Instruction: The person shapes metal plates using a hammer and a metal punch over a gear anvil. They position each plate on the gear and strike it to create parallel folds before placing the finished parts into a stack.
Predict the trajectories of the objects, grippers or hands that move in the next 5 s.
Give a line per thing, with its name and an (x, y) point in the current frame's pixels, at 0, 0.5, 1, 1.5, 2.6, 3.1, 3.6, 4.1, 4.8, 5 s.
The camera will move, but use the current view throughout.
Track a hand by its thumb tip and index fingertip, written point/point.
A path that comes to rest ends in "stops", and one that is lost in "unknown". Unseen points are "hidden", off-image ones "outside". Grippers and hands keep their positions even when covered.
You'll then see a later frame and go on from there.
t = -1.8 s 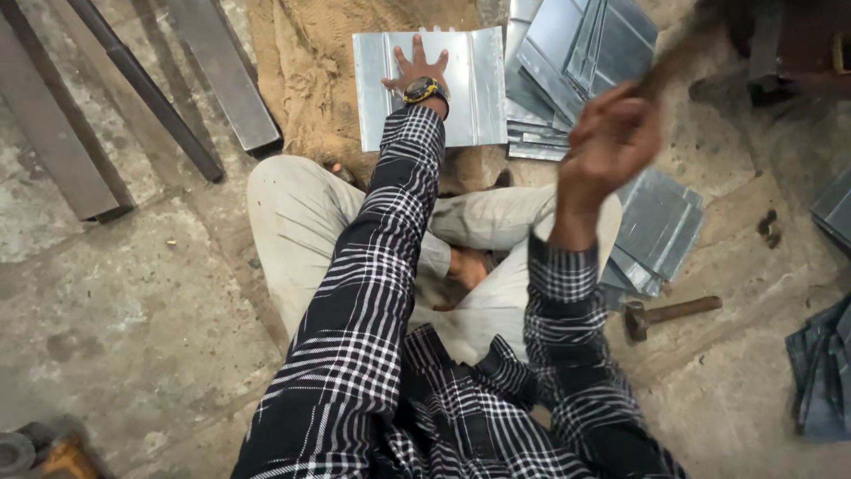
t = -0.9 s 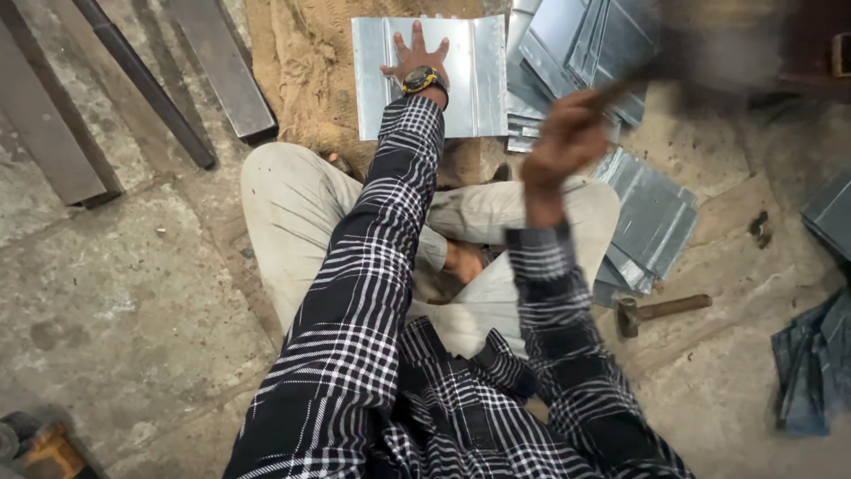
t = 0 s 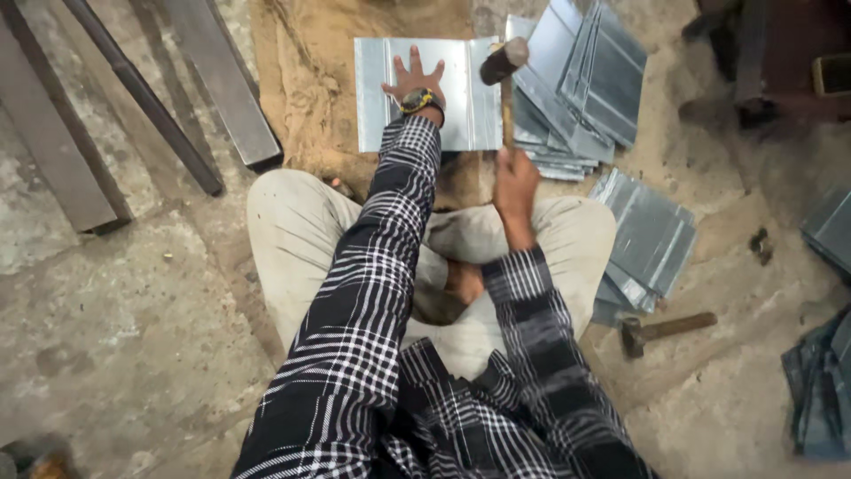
ridged silver metal plate: (428, 94) (430, 94) (427, 86) (425, 83) (424, 82) (424, 80) (424, 74) (423, 71) (421, 65) (419, 64)
large wooden-handled hammer: (507, 100) (744, 121) (653, 59) (502, 90) (690, 138) (656, 92) (513, 104) (561, 130) (639, 136) (492, 118)
left hand: (437, 82)/(442, 53) (434, 99)/(437, 76) (433, 87)/(434, 61) (432, 102)/(432, 60) (427, 110)/(432, 59) (430, 85)/(433, 50) (431, 77)/(432, 50) (426, 83)/(429, 47) (426, 56)/(417, 40) (427, 41)/(392, 28)
right hand: (499, 144)/(502, 152) (643, 150)/(615, 137) (628, 113)/(599, 120) (498, 139)/(498, 156) (596, 153)/(587, 147) (627, 140)/(598, 149) (504, 159)/(496, 170) (528, 149)/(525, 142) (577, 146)/(582, 131) (491, 152)/(491, 171)

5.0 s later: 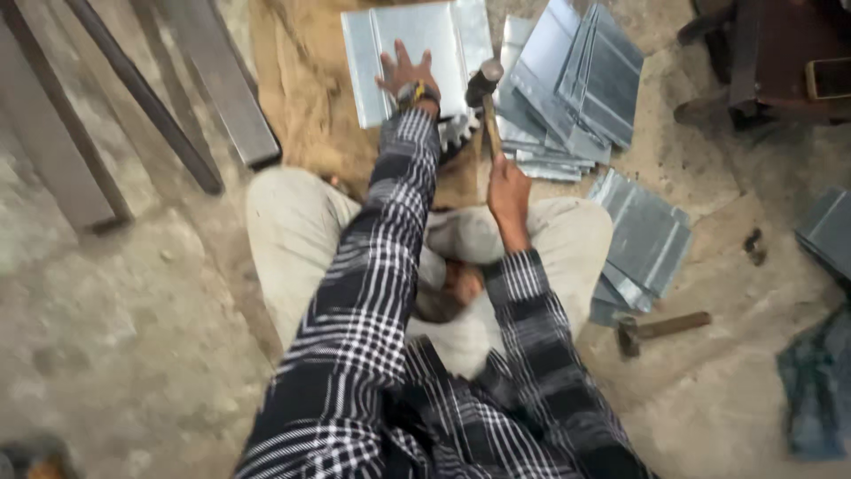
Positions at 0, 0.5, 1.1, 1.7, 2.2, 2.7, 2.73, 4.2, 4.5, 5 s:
ridged silver metal plate: (419, 64) (421, 62) (422, 64) (421, 63) (420, 73) (419, 68) (417, 69) (422, 112) stops
large wooden-handled hammer: (491, 118) (652, 148) (595, 104) (512, 99) (508, 98) (531, 82) (528, 84) (503, 89) (487, 100) (492, 102)
left hand: (426, 40)/(391, 27) (423, 93)/(426, 41) (433, 102)/(427, 45) (439, 106)/(428, 45) (434, 110)/(403, 56) (401, 90)/(331, 52) (401, 90)/(332, 53) (405, 142)/(342, 108) stops
right hand: (490, 152)/(490, 171) (579, 175)/(565, 163) (556, 162)/(541, 160) (508, 153)/(504, 157) (513, 157)/(503, 165) (513, 152)/(506, 156) (509, 151)/(503, 155) (498, 147)/(497, 148) (489, 153)/(489, 159) (492, 161)/(490, 162)

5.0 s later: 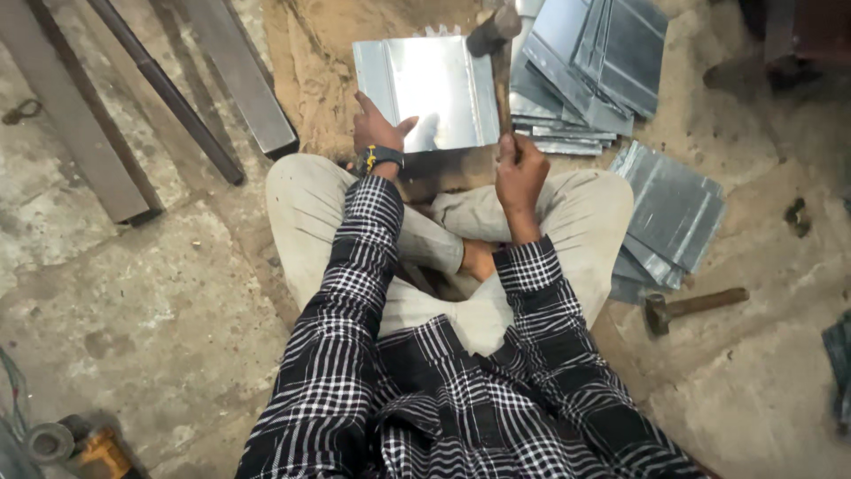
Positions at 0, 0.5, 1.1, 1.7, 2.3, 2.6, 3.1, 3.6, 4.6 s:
ridged silver metal plate: (427, 94) (430, 89) (430, 87) (430, 91) (459, 61) (426, 96) (409, 87) (407, 80) (427, 116)
large wooden-handled hammer: (501, 77) (504, 81) (508, 85) (522, 103) (573, 100) (564, 99) (508, 107) (495, 118) (501, 115)
left hand: (416, 120)/(351, 89) (417, 112)/(350, 79) (414, 113)/(348, 81) (410, 117)/(378, 113) (414, 97)/(422, 76) (357, 99)/(339, 66) (390, 116)/(351, 105) (389, 105)/(346, 86) (437, 143)/(423, 78)
right hand: (504, 138)/(502, 139) (505, 140)/(505, 144) (512, 142)/(512, 147) (521, 135)/(523, 141) (563, 128)/(546, 147) (538, 138)/(537, 149) (503, 144)/(505, 147) (476, 137)/(494, 127) (488, 127)/(500, 109)

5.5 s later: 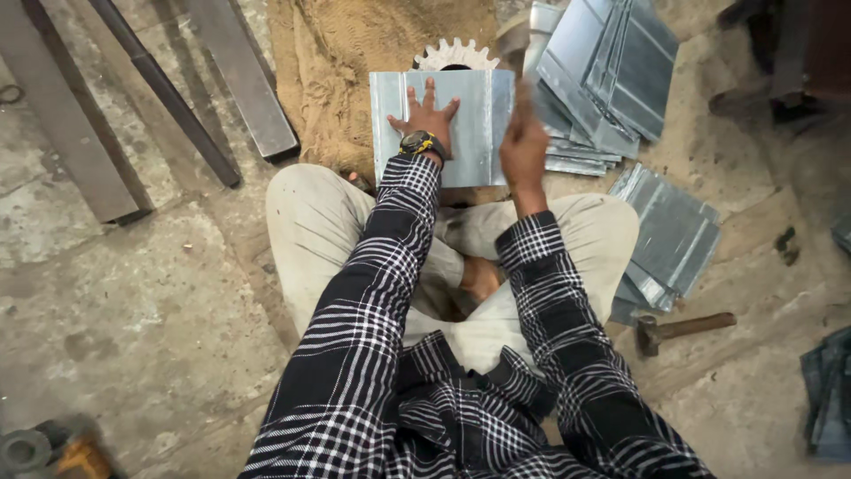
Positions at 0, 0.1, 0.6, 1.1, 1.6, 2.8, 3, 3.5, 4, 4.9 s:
ridged silver metal plate: (443, 129) (442, 126) (441, 125) (441, 113) (438, 110) (438, 95) (438, 93) (437, 84) (435, 79) (438, 65)
large wooden-handled hammer: (520, 82) (522, 78) (576, 66) (632, 57) (593, 53) (543, 84) (625, 67) (582, 78) (527, 99) (508, 115)
left hand: (445, 157)/(456, 98) (441, 146)/(455, 93) (455, 165)/(456, 92) (445, 154)/(456, 79) (444, 149)/(451, 76) (462, 133)/(443, 59) (462, 132)/(446, 55) (461, 119)/(443, 49) (459, 109)/(444, 46) (460, 117)/(446, 58)
right hand: (518, 96)/(531, 55) (511, 108)/(522, 68) (551, 90)/(586, 57) (587, 94)/(634, 63) (568, 95)/(596, 64) (529, 130)/(553, 94) (580, 125)/(628, 94) (557, 141)/(589, 109) (515, 137)/(533, 100) (504, 155)/(516, 120)

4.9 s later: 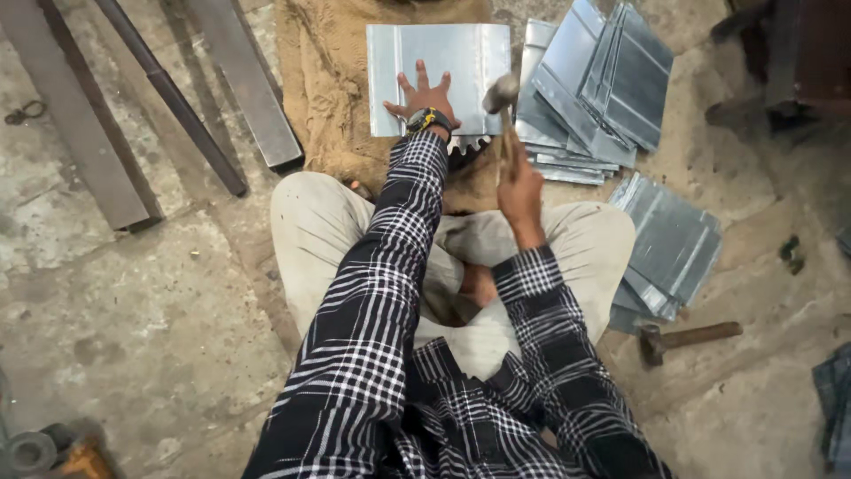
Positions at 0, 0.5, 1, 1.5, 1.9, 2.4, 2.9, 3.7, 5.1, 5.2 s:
large wooden-handled hammer: (507, 126) (537, 127) (566, 129) (555, 134) (545, 123) (558, 105) (526, 130) (512, 117) (519, 120) (541, 105)
right hand: (503, 165)/(514, 131) (520, 153)/(539, 115) (535, 169)/(565, 142) (534, 174)/(555, 151) (523, 175)/(541, 152) (532, 158)/(552, 132) (515, 173)/(531, 147) (510, 154)/(519, 127) (511, 156)/(526, 130) (527, 152)/(545, 124)

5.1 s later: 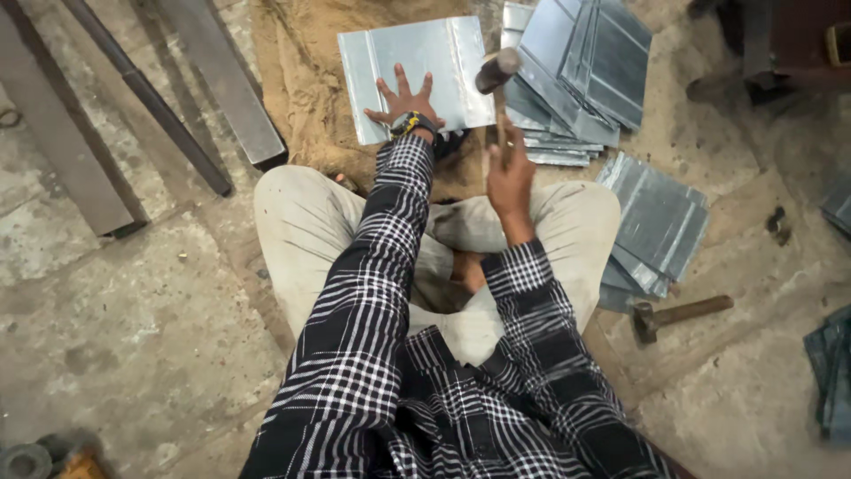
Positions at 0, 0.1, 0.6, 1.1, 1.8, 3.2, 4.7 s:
ridged silver metal plate: (416, 80) (419, 87) (421, 96) (420, 96) (421, 106) (421, 110) (423, 124)
large wooden-handled hammer: (500, 106) (521, 90) (493, 96) (497, 105) (562, 58) (486, 115) (489, 107)
left hand: (447, 126)/(430, 70) (446, 135)/(429, 80) (447, 145)/(433, 91) (446, 145)/(433, 90) (447, 138)/(433, 80) (443, 138)/(437, 77) (451, 159)/(439, 96)
right hand: (495, 143)/(508, 116) (510, 137)/(526, 109) (486, 138)/(496, 105) (488, 151)/(500, 121) (545, 124)/(569, 93) (487, 148)/(502, 122) (484, 143)/(494, 115)

